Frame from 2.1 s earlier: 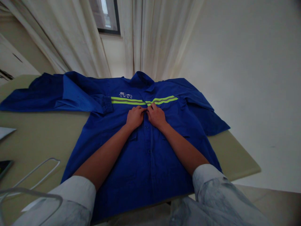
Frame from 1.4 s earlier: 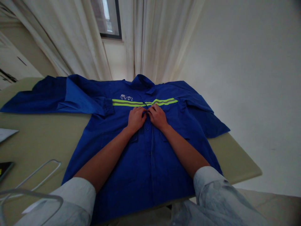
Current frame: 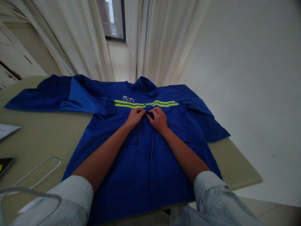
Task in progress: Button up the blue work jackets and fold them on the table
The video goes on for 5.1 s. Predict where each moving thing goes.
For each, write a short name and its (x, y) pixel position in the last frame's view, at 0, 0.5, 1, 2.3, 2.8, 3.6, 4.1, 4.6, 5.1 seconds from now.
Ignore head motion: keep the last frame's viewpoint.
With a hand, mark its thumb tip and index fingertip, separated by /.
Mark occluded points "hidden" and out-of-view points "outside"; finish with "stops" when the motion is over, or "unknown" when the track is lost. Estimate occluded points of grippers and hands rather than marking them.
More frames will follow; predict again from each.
left hand: (145, 111)/(146, 112) (145, 111)/(146, 113) (145, 112)/(149, 111) (148, 127)/(151, 126) (149, 126)/(152, 125) (149, 130)/(151, 131) stops
right hand: (146, 114)/(147, 113) (146, 115)/(146, 116) (149, 111)/(150, 108) (147, 134)/(148, 132) (147, 133)/(149, 132) (151, 132)/(150, 134) (151, 131)/(149, 131) stops

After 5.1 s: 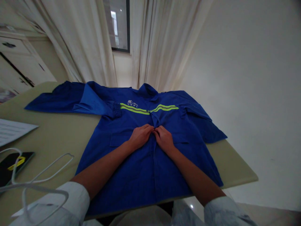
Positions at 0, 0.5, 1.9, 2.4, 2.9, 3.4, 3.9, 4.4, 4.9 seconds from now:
left hand: (152, 130)/(154, 131) (151, 127)/(153, 128) (146, 139)/(151, 138) (149, 139)/(150, 139) (150, 136)/(151, 137) stops
right hand: (154, 130)/(153, 133) (154, 129)/(153, 130) (151, 141)/(153, 142) (151, 142)/(152, 141) (150, 139)/(151, 140) (151, 137)/(152, 139) (150, 138)/(150, 140) stops

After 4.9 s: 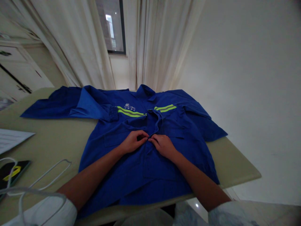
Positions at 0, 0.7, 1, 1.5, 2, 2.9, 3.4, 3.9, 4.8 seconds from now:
left hand: (148, 139)/(149, 138) (148, 138)/(149, 138) (148, 138)/(149, 139) (148, 136)/(148, 137) (148, 136)/(148, 136) (149, 137)/(150, 139) (143, 132)/(146, 131) (144, 158)/(149, 141) (147, 145)/(147, 146)
right hand: (149, 139)/(150, 143) (147, 140)/(150, 143) (148, 141)/(150, 145) (147, 142)/(149, 142) (149, 142)/(149, 142) (149, 140)/(150, 142) (151, 142)/(149, 141) (173, 162)/(173, 158) (152, 139)/(150, 138)

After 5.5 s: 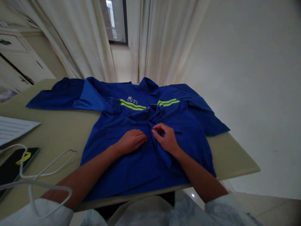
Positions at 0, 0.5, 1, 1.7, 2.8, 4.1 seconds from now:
left hand: (146, 140)/(148, 140) (146, 138)/(147, 138) (146, 138)/(147, 139) (146, 135)/(148, 135) (147, 136)/(147, 137) (149, 136)/(145, 133)
right hand: (152, 131)/(152, 131) (150, 138)/(150, 138) (149, 138)/(149, 138) (151, 134)/(149, 134) (149, 136)/(149, 136) (150, 138)/(149, 136)

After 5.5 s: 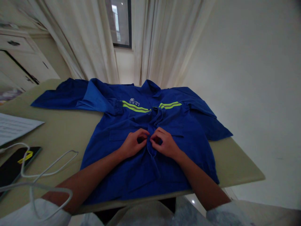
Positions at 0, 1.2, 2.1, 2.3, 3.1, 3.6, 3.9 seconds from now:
left hand: (148, 141)/(149, 135) (149, 140)/(145, 134) (148, 141)/(144, 135) (149, 138)/(147, 134) (148, 132)/(150, 129) (152, 137)/(154, 135) (152, 135)/(152, 135)
right hand: (152, 141)/(151, 141) (150, 141)/(148, 141) (148, 144)/(149, 137) (150, 144)/(149, 136) (153, 132)/(154, 132) (157, 132)/(157, 133) (156, 130)/(156, 132)

